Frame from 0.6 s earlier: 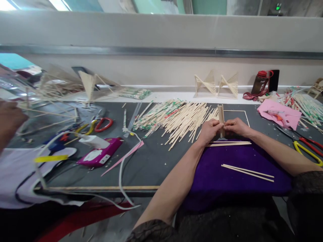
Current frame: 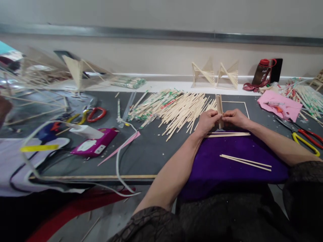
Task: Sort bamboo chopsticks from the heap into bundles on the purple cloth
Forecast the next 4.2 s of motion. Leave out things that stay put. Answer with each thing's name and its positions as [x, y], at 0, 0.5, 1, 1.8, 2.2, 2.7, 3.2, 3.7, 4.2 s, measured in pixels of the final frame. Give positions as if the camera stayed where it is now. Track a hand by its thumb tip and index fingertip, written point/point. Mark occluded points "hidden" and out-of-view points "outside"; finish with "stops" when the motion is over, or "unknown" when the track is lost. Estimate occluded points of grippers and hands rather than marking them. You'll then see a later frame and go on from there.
small bunch of bamboo chopsticks: [220, 112] [220, 111] [221, 112] [239, 100] [247, 139] [249, 146] [241, 151] stops
bamboo chopstick: hidden hidden hidden [216, 108] [213, 106] [214, 107] [217, 113] [220, 117] [219, 116]
bamboo chopstick: hidden hidden hidden hidden hidden hidden [238, 100] [224, 78] [218, 79]
left hand: [221, 116]/[220, 122] [225, 114]/[223, 117] [228, 114]/[225, 116] [223, 111]/[223, 110] [221, 108]/[220, 109] [222, 110]/[221, 110] [224, 111]/[223, 112] [224, 115]/[226, 117] [222, 116]/[225, 118]
right hand: [222, 121]/[224, 124] [220, 119]/[225, 123] [219, 121]/[226, 123] [237, 112]/[245, 112] [256, 146]/[265, 148] [253, 144]/[260, 147] [233, 105]/[234, 105] [222, 84]/[221, 87] [220, 82]/[217, 84]

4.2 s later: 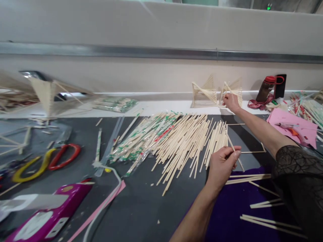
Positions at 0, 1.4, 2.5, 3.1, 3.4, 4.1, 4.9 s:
bamboo chopstick: [234, 149] [234, 151] [233, 152] [232, 152] [231, 150] [225, 143] [236, 148]
bamboo chopstick: [223, 96] [221, 96] [220, 97] [220, 97] [221, 96] [238, 133] [238, 145]
left hand: [239, 152]/[242, 151] [239, 154]/[242, 153] [238, 155]/[242, 154] [237, 154]/[241, 153] [235, 151]/[238, 150] [232, 142]/[231, 141] [248, 151]/[240, 149]
right hand: [225, 100]/[222, 101] [223, 101]/[220, 104] [222, 101]/[220, 104] [222, 100]/[220, 104] [225, 100]/[222, 103] [238, 143]/[237, 145] [239, 155]/[243, 161]

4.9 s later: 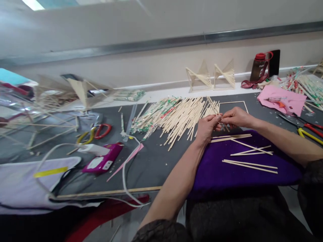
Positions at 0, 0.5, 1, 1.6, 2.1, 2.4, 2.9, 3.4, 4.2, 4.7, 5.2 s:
bamboo chopstick: [217, 116] [217, 115] [222, 119] [221, 119] [226, 118] [225, 117] [226, 117] [209, 109] [216, 113] [213, 112] [221, 117]
bamboo chopstick: [220, 114] [220, 114] [223, 119] [223, 118] [226, 118] [226, 117] [227, 117] [210, 109] [217, 112] [214, 111] hidden
left hand: [224, 115]/[223, 119] [222, 115]/[222, 116] [225, 119]/[223, 124] [226, 119]/[224, 122] [228, 119]/[227, 122] [226, 119]/[227, 122] [227, 118]/[227, 122] [214, 110]/[212, 115] [219, 115]/[219, 117] [217, 112]/[216, 114] [223, 118]/[223, 119]
right hand: [220, 122]/[225, 127] [222, 124]/[225, 129] [224, 128]/[224, 132] [225, 129]/[226, 131] [225, 106]/[223, 107] [229, 106]/[225, 107] [229, 106]/[223, 107] [241, 132]/[242, 135] [259, 147]/[260, 149] [254, 147]/[256, 151] [246, 137]/[246, 139]

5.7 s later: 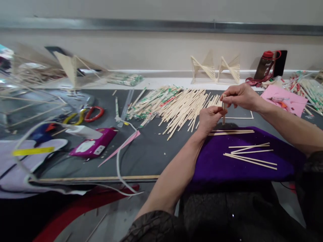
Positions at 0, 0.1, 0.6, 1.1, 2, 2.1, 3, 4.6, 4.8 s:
bamboo chopstick: [224, 111] [224, 109] [198, 91] [198, 91] [196, 91] [196, 92] [200, 94] [201, 94] [194, 92]
small pile of bamboo chopsticks: [213, 102] [213, 102] [213, 102] [211, 111] [210, 102] [210, 102] [206, 101] [208, 103] [208, 103]
left hand: [226, 111]/[227, 113] [226, 111]/[227, 111] [207, 94]/[206, 100] [206, 92]/[206, 98] [204, 92]/[204, 98] [204, 93]/[204, 97] [208, 95]/[208, 100] [209, 96]/[209, 101] [203, 92]/[203, 98]
right hand: [220, 100]/[221, 102] [220, 97]/[221, 100] [223, 112]/[221, 112] [217, 118]/[212, 117] [206, 114]/[204, 116] unknown

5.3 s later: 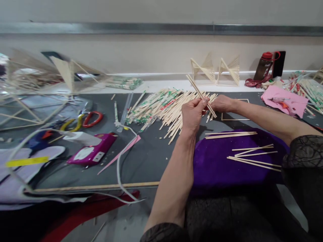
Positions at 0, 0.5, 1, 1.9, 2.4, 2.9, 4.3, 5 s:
bamboo chopstick: [201, 96] [212, 103] [217, 106] [221, 72] [220, 72] stops
small pile of bamboo chopsticks: [209, 106] [203, 101] hidden hidden hidden hidden hidden hidden
left hand: [211, 97]/[209, 102] [221, 103]/[217, 111] [221, 107]/[220, 115] [223, 114]/[226, 113] [224, 115]/[227, 115] stops

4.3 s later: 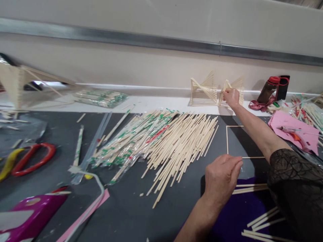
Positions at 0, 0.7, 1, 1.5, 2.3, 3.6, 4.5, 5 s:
bamboo chopstick: [223, 94] [223, 93] [225, 92] [278, 125] [283, 152] [283, 148] [290, 143] [286, 156]
bundle of bamboo chopsticks: [251, 188] [251, 188] [251, 188] [251, 188] [249, 182] [256, 148] [245, 170] [262, 188]
left hand: [240, 162]/[243, 161] [240, 162]/[244, 161] [238, 159]/[241, 158] [232, 153]/[234, 152] [245, 180]/[244, 168] [245, 147]/[246, 142] [242, 167]/[243, 160] [270, 161]/[267, 161]
right hand: [226, 94]/[223, 97] [226, 94]/[221, 98] [228, 93]/[225, 96] [273, 124]/[275, 127] [281, 151]/[282, 153] [279, 146]/[283, 151] [287, 142]/[291, 147] [288, 155]/[283, 153]

